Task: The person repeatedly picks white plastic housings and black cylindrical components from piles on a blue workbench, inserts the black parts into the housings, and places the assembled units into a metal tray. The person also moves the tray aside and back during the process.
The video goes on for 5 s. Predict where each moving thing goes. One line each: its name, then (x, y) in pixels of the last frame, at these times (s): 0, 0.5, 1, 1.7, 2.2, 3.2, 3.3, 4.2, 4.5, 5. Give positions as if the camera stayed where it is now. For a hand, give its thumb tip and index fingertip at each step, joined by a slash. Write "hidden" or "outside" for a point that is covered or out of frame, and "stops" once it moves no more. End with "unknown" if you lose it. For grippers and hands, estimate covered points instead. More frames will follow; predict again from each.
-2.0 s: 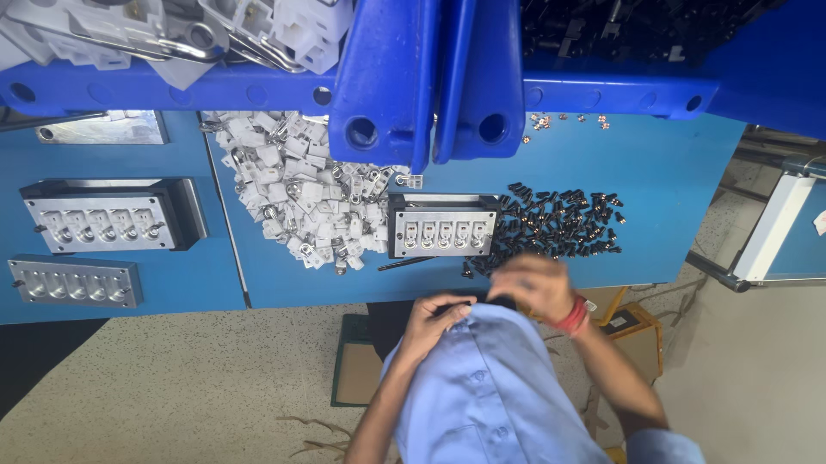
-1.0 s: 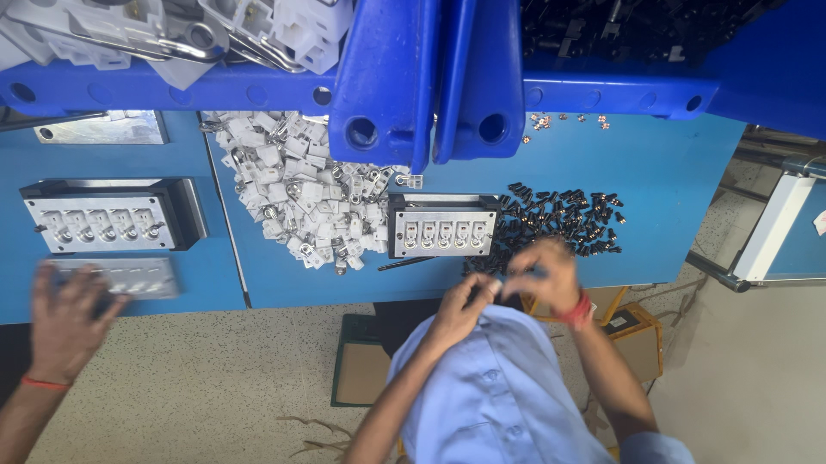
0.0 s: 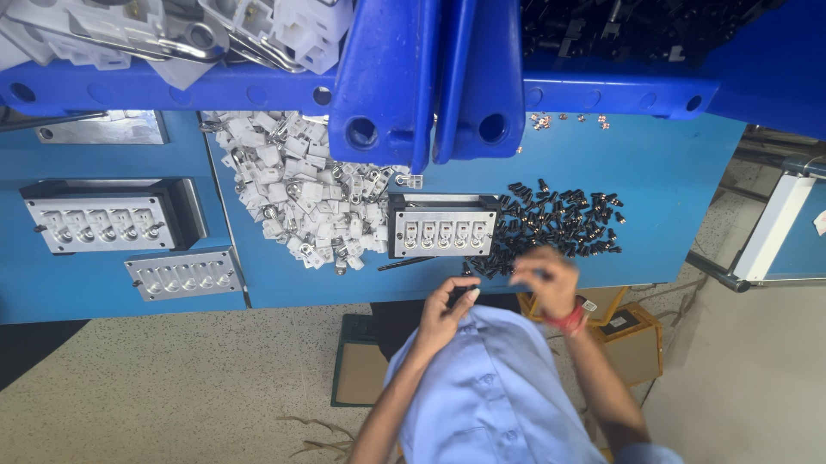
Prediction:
left hand: (478, 293)/(480, 283) (491, 335)/(493, 328) (486, 284)/(493, 273) (485, 314)/(486, 306) (483, 337)/(480, 330) (478, 297)/(479, 287) (481, 298)/(484, 292) (488, 334)/(486, 330) (483, 284)/(496, 275) (475, 291)/(475, 282)
right hand: (511, 273)/(516, 265) (489, 343)/(497, 324) (544, 194)/(564, 175) (493, 317)/(497, 308) (478, 338)/(491, 328) (545, 165)/(556, 158) (536, 142)/(548, 132) (486, 345)/(493, 321) (516, 256)/(527, 237) (527, 135)/(537, 122)

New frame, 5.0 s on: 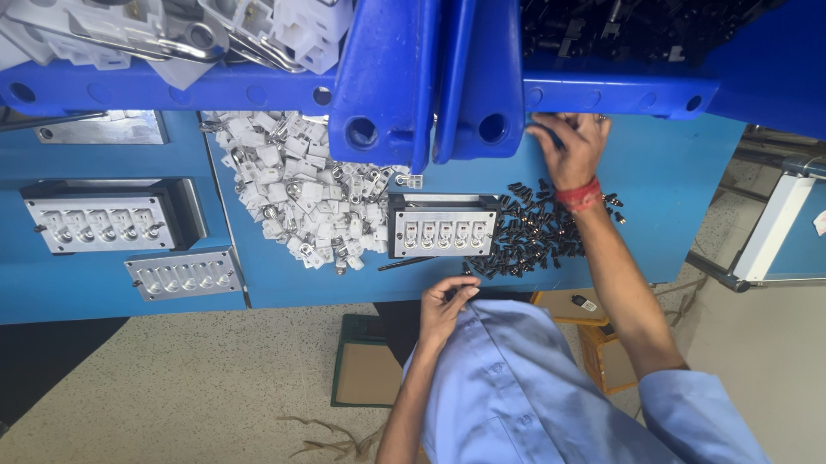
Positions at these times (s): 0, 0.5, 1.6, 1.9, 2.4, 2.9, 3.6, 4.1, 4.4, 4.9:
left hand: (475, 290)/(474, 280) (479, 294)/(480, 296) (466, 288)/(469, 280) (463, 286)/(465, 270) (482, 314)/(488, 312) (488, 338)/(482, 328) (464, 293)/(462, 278) (459, 302)/(461, 281) (471, 320)/(470, 285) (407, 272)/(397, 265)
right hand: (526, 132)/(537, 119) (480, 306)/(489, 293) (540, 162)/(551, 157) (520, 125)/(526, 124) (490, 321)/(498, 313) (488, 350)/(484, 324) (542, 137)/(560, 129) (482, 307)/(480, 302) (472, 329)/(482, 316) (499, 262)/(513, 243)

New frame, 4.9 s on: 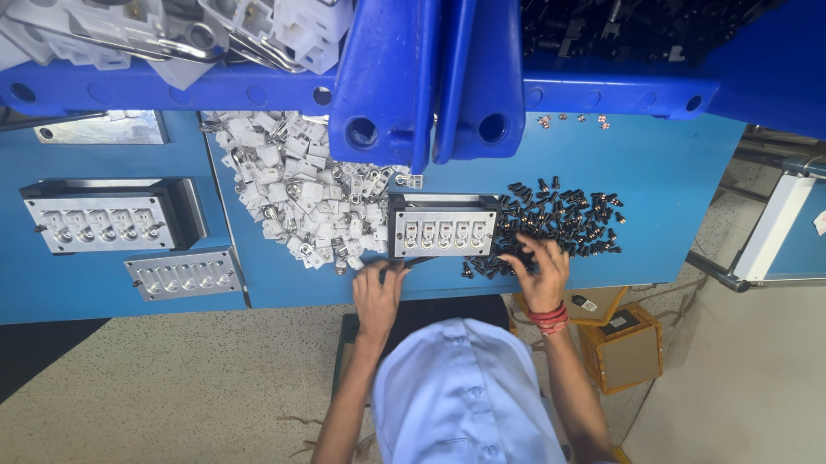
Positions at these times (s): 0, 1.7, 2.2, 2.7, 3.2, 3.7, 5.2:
metal tray filled with white housings: (444, 233) (444, 233) (444, 233) (444, 233) (444, 233) (444, 233) (26, 242)
thin black rod tool: (410, 263) (642, 294) (538, 317) (527, 292) (484, 278) (467, 290) (460, 296)
handful of small black parts: hidden hidden (471, 286) (449, 278) (427, 270) stops
right hand: (501, 262)/(515, 243) (621, 269)/(613, 263) (524, 297)/(517, 290) (516, 282)/(508, 285) (481, 277)/(470, 259) (455, 275)/(451, 260) (454, 284)/(461, 272)

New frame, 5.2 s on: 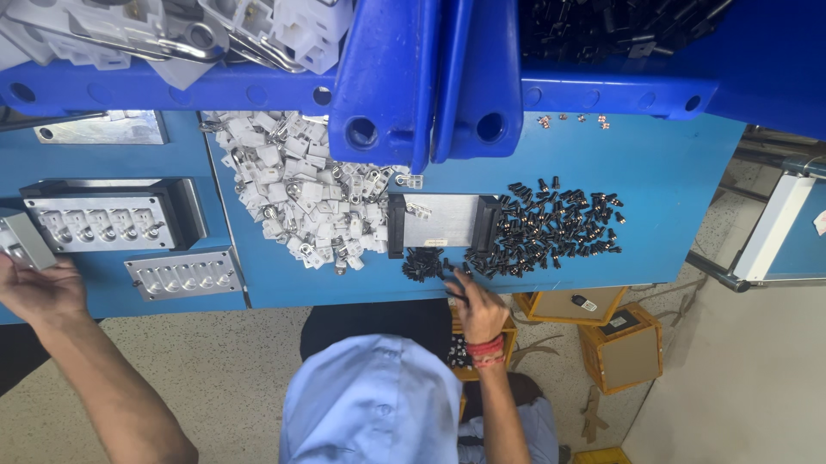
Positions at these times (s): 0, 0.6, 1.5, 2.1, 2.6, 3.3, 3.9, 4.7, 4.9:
five-slot metal tray: (183, 275) (234, 293) (443, 242) stops
white plastic housing: (418, 209) (418, 209) (418, 209) (418, 246) (418, 271) (441, 300) (438, 306) (434, 313) (439, 307)
left hand: outside/(14, 237) (286, 314)/(229, 265) (484, 270)/(462, 210) (442, 205)/(433, 181) (427, 272)/(414, 265) (436, 309)/(443, 289) (432, 328)/(438, 307) (438, 318)/(441, 299) (432, 321)/(437, 303)
right hand: (451, 283)/(458, 271) (441, 377)/(434, 351) (474, 381)/(471, 362) (485, 362)/(483, 346) (470, 284)/(471, 275) (458, 322)/(468, 311) (433, 329)/(447, 317) (467, 353)/(461, 342) (455, 351)/(449, 340)

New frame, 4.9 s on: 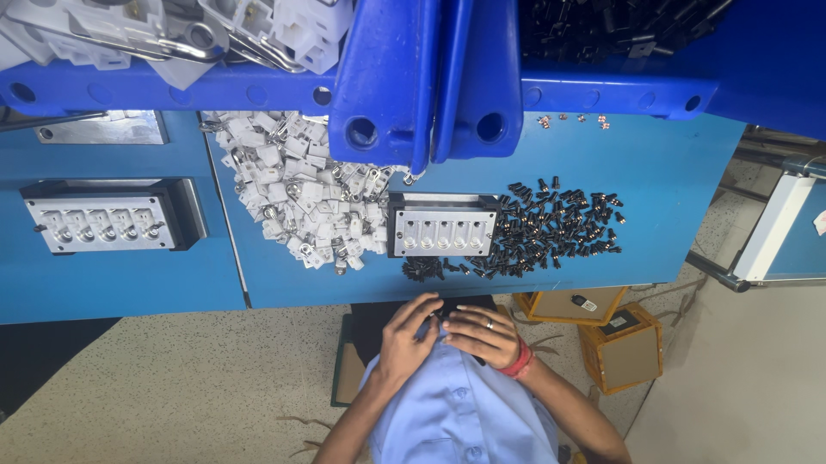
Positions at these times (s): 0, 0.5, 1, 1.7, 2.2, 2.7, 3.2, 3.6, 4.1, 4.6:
white plastic housing: (438, 305) (450, 291) (480, 233) stops
white plastic housing: (341, 264) (341, 264) (338, 274) (427, 303) (430, 308) (443, 310) (467, 242) (463, 233) stops
white plastic housing: (355, 262) (355, 262) (355, 262) (355, 262) (355, 262) (355, 262) (355, 262) (382, 291) (434, 299) (434, 314)
left hand: (432, 319)/(436, 301) (405, 317)/(395, 287) (343, 283)/(337, 281) (433, 310)/(432, 290) (433, 315)/(438, 293) (444, 317)/(449, 292) (359, 284)/(366, 266) (388, 296)/(378, 292) (440, 303)/(438, 287) (438, 319)/(442, 298)
right hand: (454, 349)/(448, 337) (450, 295)/(460, 277) (481, 265)/(494, 249) (447, 324)/(451, 306) (469, 334)/(462, 323) (469, 344)/(461, 331) (461, 258)/(475, 233) (485, 270)/(492, 261) (472, 270)/(484, 266) (458, 313)/(457, 302)

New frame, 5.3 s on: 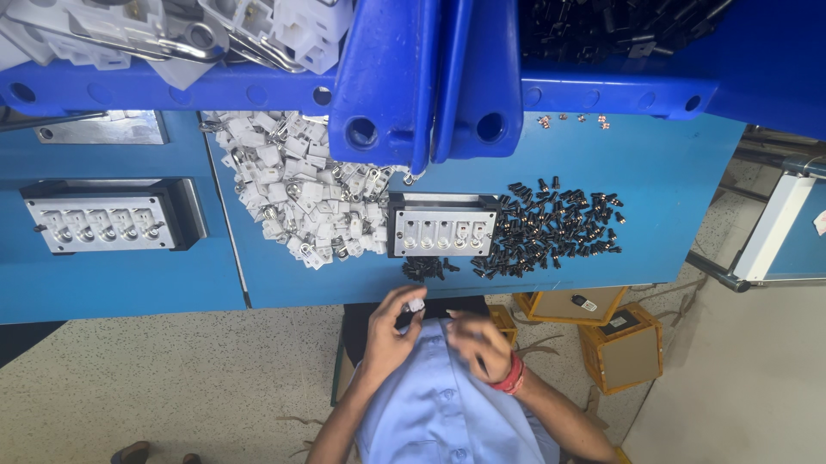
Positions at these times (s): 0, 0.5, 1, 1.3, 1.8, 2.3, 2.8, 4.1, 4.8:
white plastic housing: (416, 305) (452, 243) (445, 233) stops
white plastic housing: hidden hidden (364, 253) (390, 287) (449, 316) (429, 308) (437, 305) (428, 232) (428, 232)
left hand: (425, 322)/(429, 293) (365, 261)/(367, 247) (366, 262)/(360, 260) (397, 290)/(386, 287) (448, 322)/(453, 301) (431, 314)/(436, 291) (433, 332)/(435, 289) (422, 306)/(427, 287) (435, 313)/(442, 293)
right hand: (449, 356)/(449, 335) (446, 261)/(460, 237) (469, 272)/(479, 262) (467, 258)/(480, 258) (453, 323)/(459, 313) (462, 365)/(458, 353) (442, 326)/(447, 299) (473, 298)/(481, 291) (473, 342)/(469, 333)

